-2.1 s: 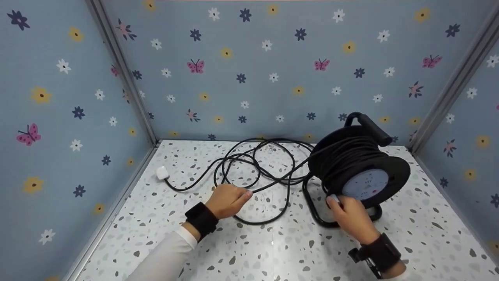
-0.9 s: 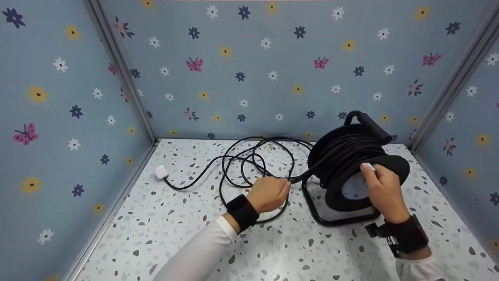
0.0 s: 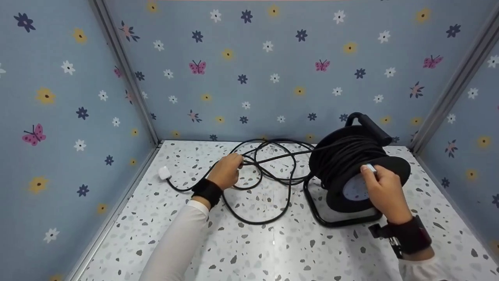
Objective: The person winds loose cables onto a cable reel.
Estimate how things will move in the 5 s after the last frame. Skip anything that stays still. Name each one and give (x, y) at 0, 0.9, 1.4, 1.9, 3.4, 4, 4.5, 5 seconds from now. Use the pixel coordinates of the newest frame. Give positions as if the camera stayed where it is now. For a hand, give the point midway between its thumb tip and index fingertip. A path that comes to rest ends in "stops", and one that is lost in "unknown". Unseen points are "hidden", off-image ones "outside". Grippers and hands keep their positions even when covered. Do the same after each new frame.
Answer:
left hand: (234, 163) (201, 120) (188, 143) (190, 177) (229, 183) (257, 189) (271, 191) (276, 189)
right hand: (361, 171) (361, 171) (364, 171) (370, 168) (390, 192) (372, 203) (362, 208) (350, 209)

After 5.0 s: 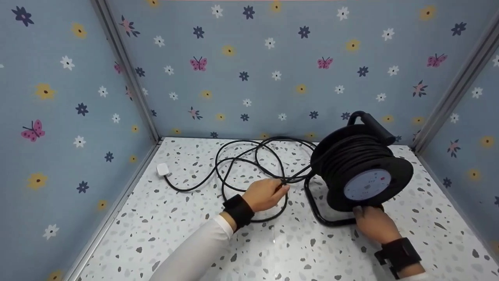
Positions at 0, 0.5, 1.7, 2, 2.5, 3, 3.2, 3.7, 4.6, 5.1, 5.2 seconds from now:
left hand: (277, 187) (228, 178) (182, 149) (195, 173) (207, 195) (220, 200) (225, 200) (243, 198) (273, 190) (287, 184) (288, 182)
right hand: (351, 208) (349, 208) (348, 205) (342, 210) (334, 207) (329, 203) (329, 200) (335, 184) (369, 167) (386, 164) (387, 164)

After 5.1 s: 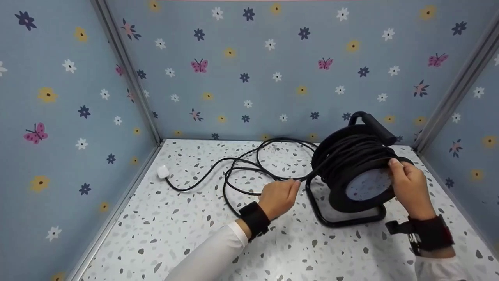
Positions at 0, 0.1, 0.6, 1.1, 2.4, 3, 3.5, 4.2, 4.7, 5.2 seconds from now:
black cable with white plug: (257, 169) (257, 170) (258, 170) (259, 172) (251, 161) (254, 170) (257, 170) (256, 169) stops
left hand: (288, 185) (290, 183) (287, 182) (238, 171) (207, 154) (229, 185) (252, 192) (277, 197) (292, 194) (296, 188)
right hand: (387, 164) (389, 164) (393, 164) (397, 167) (403, 176) (395, 189) (379, 202) (361, 209) (348, 212) (340, 210)

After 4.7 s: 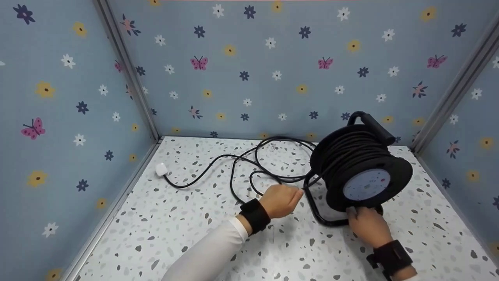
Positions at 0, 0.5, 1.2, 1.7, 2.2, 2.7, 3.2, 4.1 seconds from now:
black cable with white plug: (255, 165) (254, 164) (255, 165) (245, 157) (247, 163) (248, 163) (247, 165) (252, 164)
left hand: (291, 193) (295, 187) (236, 150) (195, 122) (186, 158) (201, 195) (214, 205) (249, 189)
right hand: (345, 211) (338, 209) (337, 206) (340, 207) (340, 209) (339, 209) (330, 207) (337, 184)

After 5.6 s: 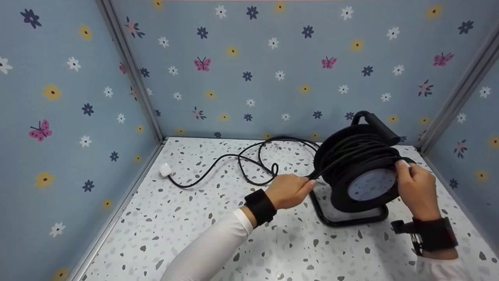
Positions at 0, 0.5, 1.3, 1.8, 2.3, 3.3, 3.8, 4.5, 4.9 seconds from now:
black cable with white plug: (256, 162) (252, 160) (256, 156) (255, 159) (245, 160) (245, 166) (247, 173) (251, 176) (253, 176)
left hand: (300, 183) (275, 163) (224, 118) (221, 152) (184, 145) (200, 180) (215, 189) (242, 190) (258, 190)
right hand: (396, 166) (397, 167) (398, 167) (400, 168) (402, 170) (409, 181) (400, 190) (377, 204) (363, 209)

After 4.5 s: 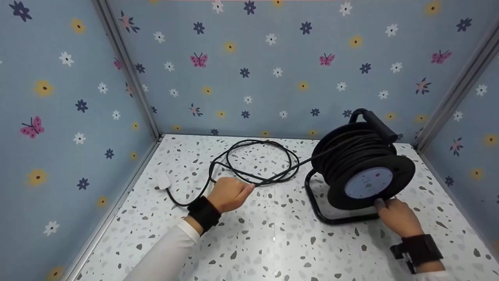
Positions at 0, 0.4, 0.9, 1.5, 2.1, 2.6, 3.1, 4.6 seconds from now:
black cable with white plug: (248, 174) (250, 174) (250, 174) (249, 173) (249, 174) (253, 166) (252, 161) (248, 172)
left hand: (239, 187) (255, 188) (272, 188) (292, 183) (303, 177) (254, 178) (227, 137) (225, 183)
right hand: (374, 202) (360, 207) (348, 209) (335, 206) (331, 202) (331, 202) (331, 202) (335, 187)

